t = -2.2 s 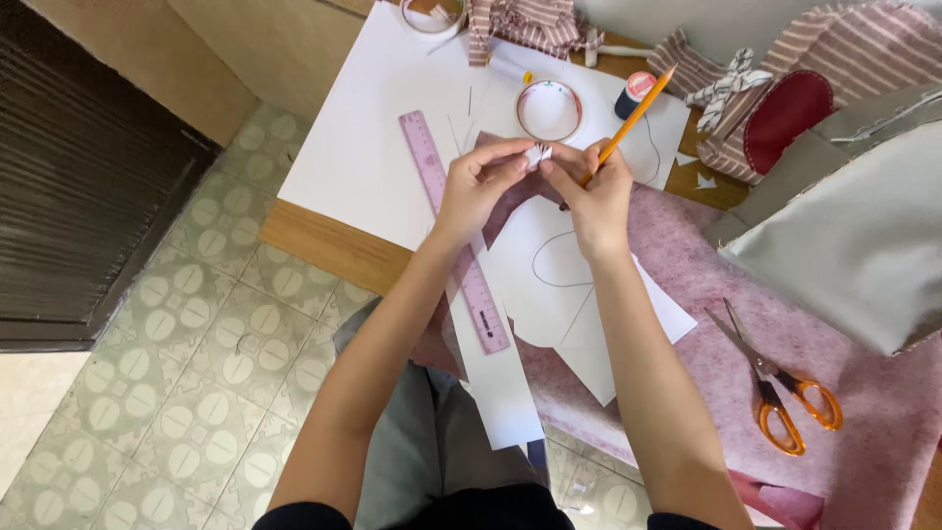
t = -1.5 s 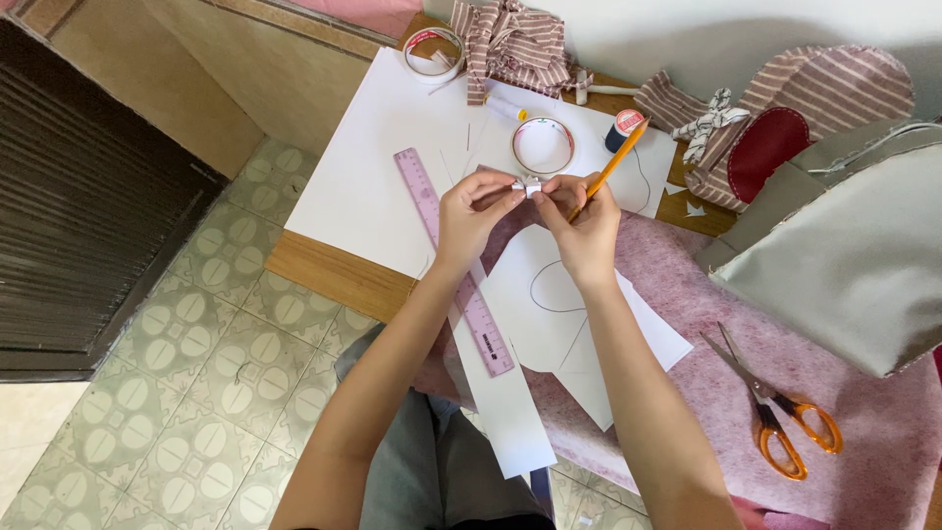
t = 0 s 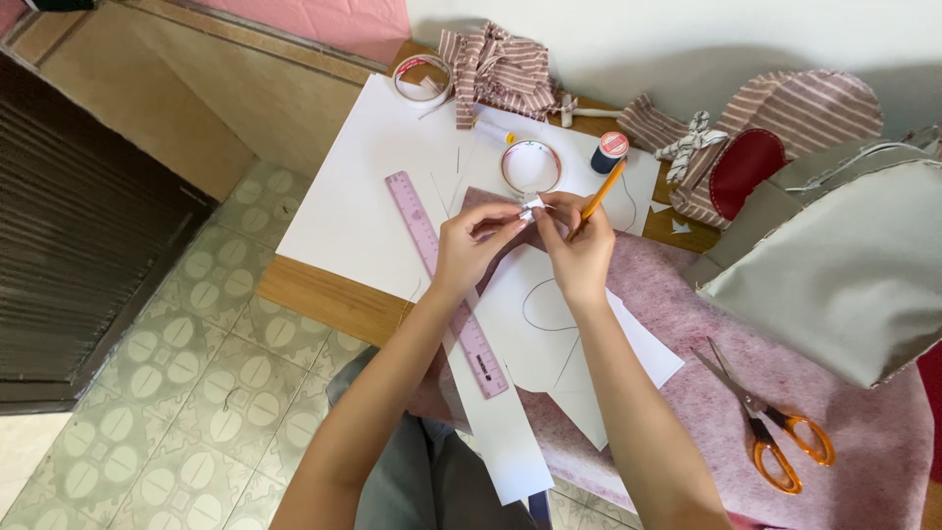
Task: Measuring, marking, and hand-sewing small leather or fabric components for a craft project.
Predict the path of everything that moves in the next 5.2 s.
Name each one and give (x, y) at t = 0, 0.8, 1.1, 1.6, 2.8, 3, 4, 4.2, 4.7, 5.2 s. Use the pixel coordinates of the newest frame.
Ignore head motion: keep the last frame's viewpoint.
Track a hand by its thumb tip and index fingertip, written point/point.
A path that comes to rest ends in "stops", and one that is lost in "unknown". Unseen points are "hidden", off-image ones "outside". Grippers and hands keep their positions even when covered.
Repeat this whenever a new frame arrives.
orange pencil: (602, 191) (608, 188) (601, 187) (585, 194) (612, 186) (621, 184) (594, 184) stops
left hand: (527, 223)/(519, 206) (531, 225)/(523, 197) (530, 225)/(525, 197) (516, 218)/(518, 192) (522, 216)/(516, 191) (516, 210)/(512, 189) (502, 203)/(508, 192) (502, 204)/(503, 197) (526, 222)/(513, 184) (524, 222)/(512, 177)

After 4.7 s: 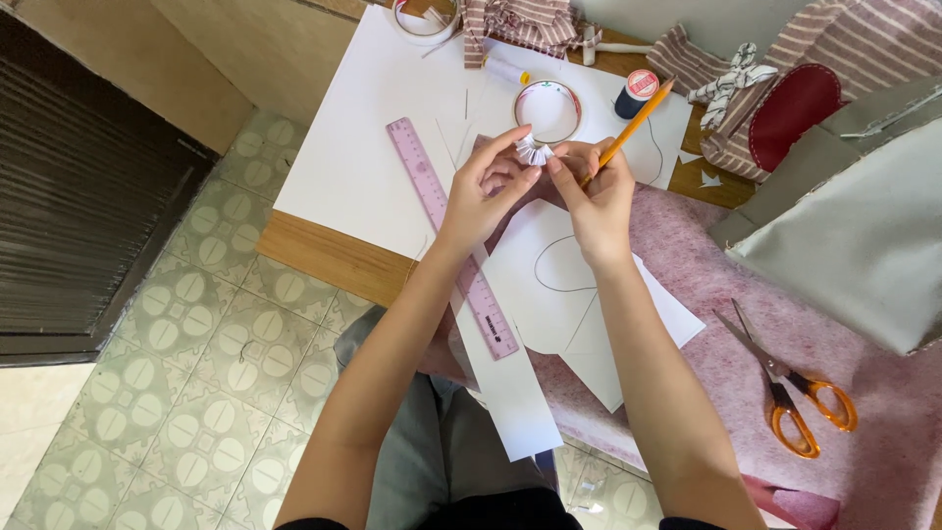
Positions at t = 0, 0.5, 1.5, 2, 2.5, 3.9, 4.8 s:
orange pencil: (629, 130) (628, 126) (618, 130) (627, 126) (648, 128) (652, 124) (623, 132)
left hand: (540, 172)/(527, 129) (538, 172)/(525, 121) (538, 169)/(537, 143) (514, 153)/(527, 136) (507, 150)/(523, 140) (538, 166)/(532, 148) (530, 165)/(524, 160)

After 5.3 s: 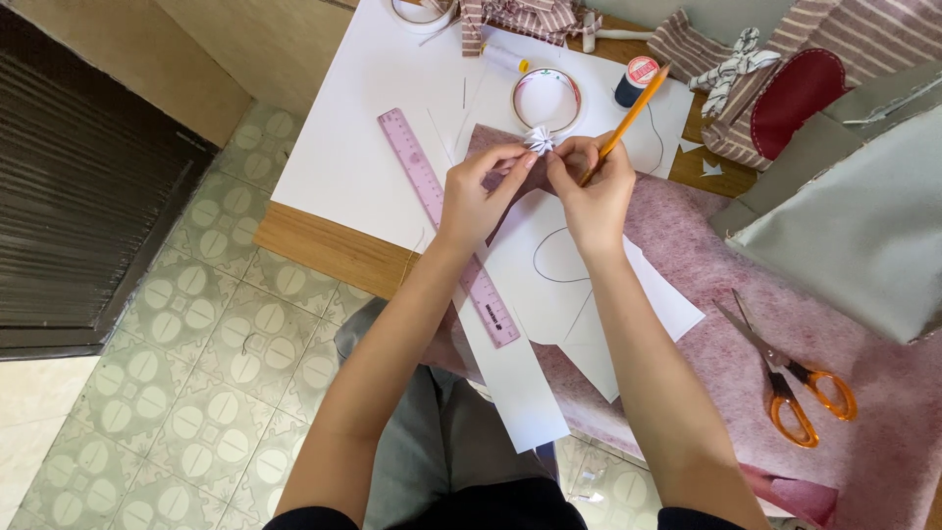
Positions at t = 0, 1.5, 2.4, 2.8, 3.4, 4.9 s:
orange pencil: (627, 121) (617, 119) (612, 120) (585, 138) (554, 160) (602, 146)
small accordion-folded white paper: (539, 140) (527, 149) (531, 153) (532, 149) (520, 153) (538, 141)
left hand: (535, 159)/(532, 154) (543, 168)/(525, 132) (541, 168)/(530, 138) (522, 159)/(515, 122) (528, 161)/(516, 122) (425, 144)/(419, 131)
right hand: (552, 154)/(585, 166) (545, 161)/(584, 166) (545, 162)/(583, 172) (550, 159)/(558, 156) (542, 172)/(547, 159) (553, 153)/(582, 128)

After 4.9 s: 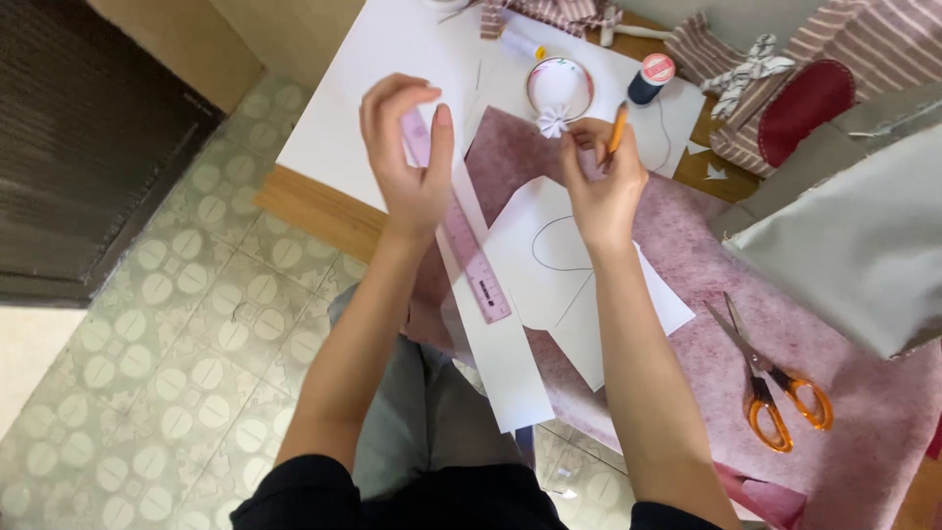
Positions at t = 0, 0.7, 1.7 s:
orange pencil: (617, 132) (600, 125) (558, 118)
small accordion-folded white paper: (553, 122) (530, 132) (489, 164)
left hand: (442, 111)/(438, 96) (455, 216)/(420, 166) (506, 172)/(507, 138)
right hand: (568, 136)/(599, 113) (547, 145)/(575, 167) (511, 177)/(546, 174)

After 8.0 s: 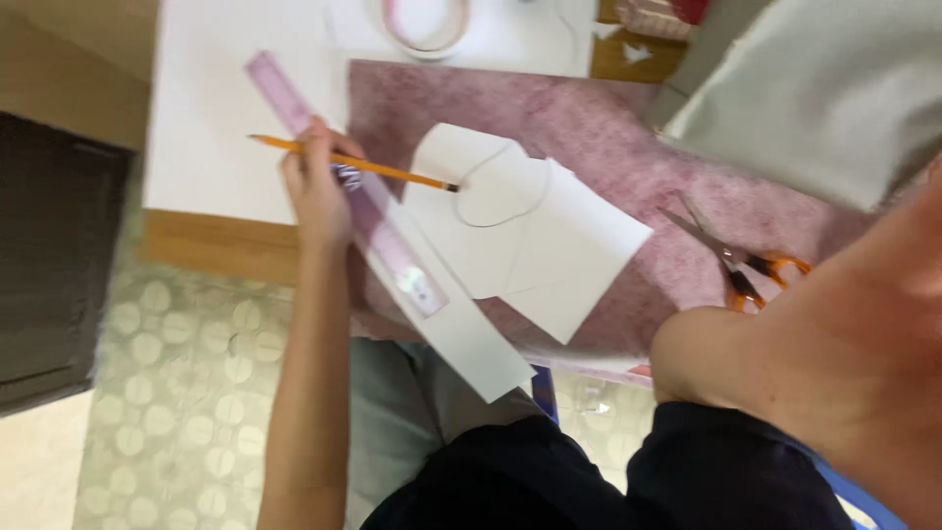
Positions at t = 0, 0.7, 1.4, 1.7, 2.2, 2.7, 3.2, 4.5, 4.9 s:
orange pencil: (356, 162) (322, 172) (380, 198) (377, 210) (418, 178) (412, 161) (409, 162) (433, 140) (437, 121)
small accordion-folded white paper: (347, 175) (351, 196) (341, 211) (343, 216) (361, 183) (372, 186) (378, 183) (365, 163) (368, 151)
left hand: (317, 121)/(361, 157) (310, 143)/(367, 159) (271, 162)/(338, 138) (263, 167)/(345, 127) (341, 149)/(350, 147) (360, 164)/(375, 162) (385, 181)/(358, 136) (343, 159)/(352, 142) (370, 166)/(359, 141)
right hand: (747, 196)/(727, 23) (369, 192)/(369, 175) (354, 238)/(359, 202) (337, 240)/(352, 221) (363, 204)/(417, 207) (370, 207)/(412, 190) (369, 197)/(401, 198) (372, 177)/(415, 179) (388, 163)/(434, 172)

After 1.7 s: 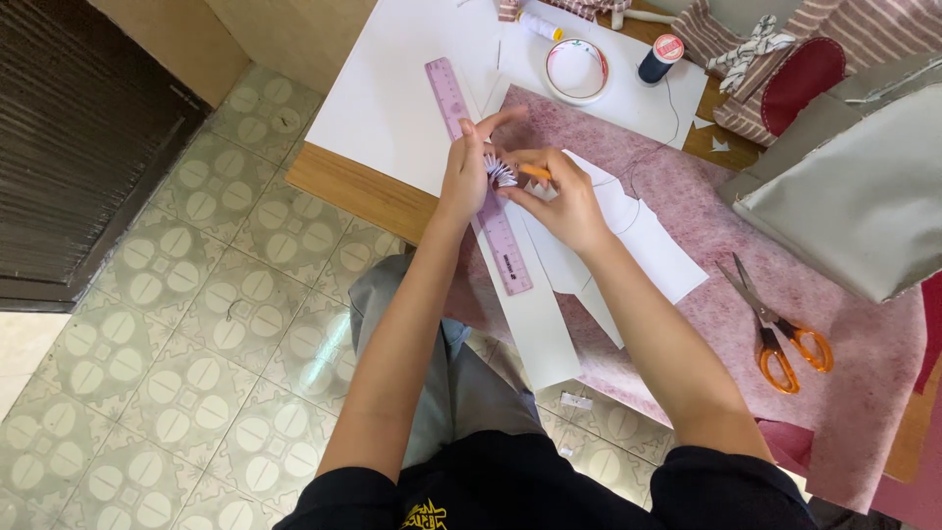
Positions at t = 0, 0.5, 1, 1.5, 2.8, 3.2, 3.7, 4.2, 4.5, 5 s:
orange pencil: (534, 172) (572, 158) (569, 146) (570, 145) (601, 131) (600, 123) (623, 125) (655, 108) (642, 102) (642, 96)
small accordion-folded white paper: (500, 171) (518, 153) (524, 158) (533, 156) (533, 137) (532, 132) (533, 132) (542, 133) (544, 131) (543, 142)
left hand: (462, 115)/(521, 110) (508, 125)/(511, 128) (519, 140)/(527, 143) (537, 157)/(526, 120) (513, 131)/(518, 123) (527, 144)/(517, 126) (524, 140)/(518, 127) (516, 130)/(517, 136) (524, 132)/(522, 139) (542, 147)/(528, 130)
right hand: (488, 188)/(515, 173) (518, 167)/(565, 179) (518, 172)/(563, 166) (521, 164)/(557, 168) (540, 147)/(577, 156) (547, 143)/(582, 158) (538, 146)/(582, 140) (570, 129)/(612, 142) (553, 134)/(602, 136) (664, 104)/(668, 118)

